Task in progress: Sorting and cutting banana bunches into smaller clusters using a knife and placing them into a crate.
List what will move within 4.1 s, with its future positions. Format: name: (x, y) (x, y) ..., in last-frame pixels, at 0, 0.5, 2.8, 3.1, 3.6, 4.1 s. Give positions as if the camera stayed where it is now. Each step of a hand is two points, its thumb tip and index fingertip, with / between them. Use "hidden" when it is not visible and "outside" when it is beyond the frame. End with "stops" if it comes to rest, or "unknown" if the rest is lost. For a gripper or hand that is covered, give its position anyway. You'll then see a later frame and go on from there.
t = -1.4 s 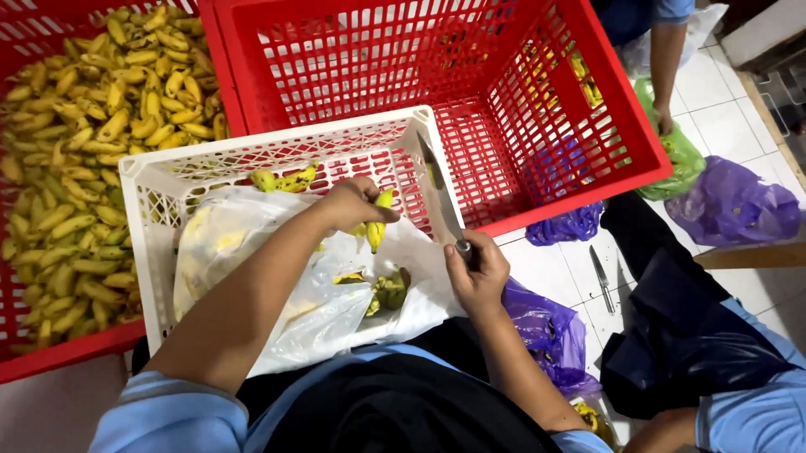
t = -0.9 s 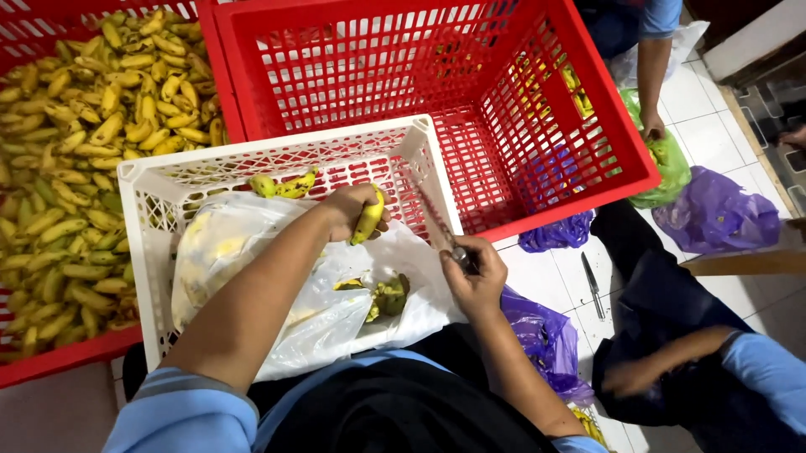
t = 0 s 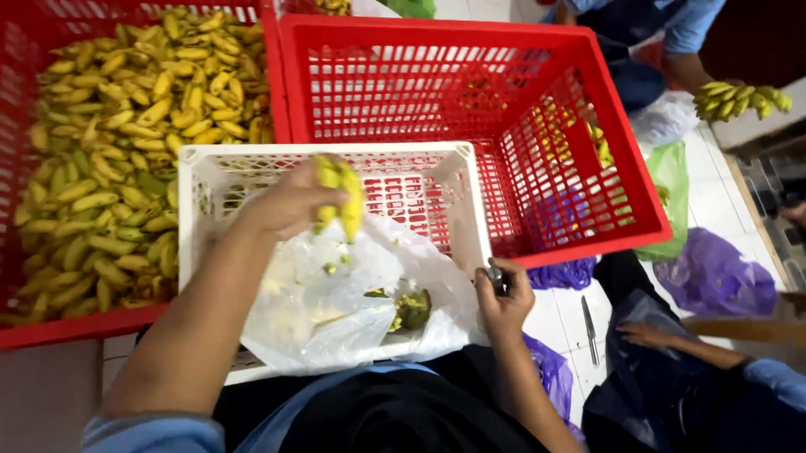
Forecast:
kitchen knife: (492, 267) (482, 263) (415, 248) (390, 242) (396, 229) (521, 160)
translucent white plastic bag: (346, 296) (346, 296) (314, 285) (309, 271) (329, 286) (355, 281)
left hand: (348, 200)/(345, 168) (19, 177)/(13, 171) unknown
right hand: (481, 270)/(494, 261) (475, 269)/(484, 264) (419, 270)/(430, 266) (406, 271)/(415, 263) (417, 265)/(423, 255) (489, 215)/(492, 207)

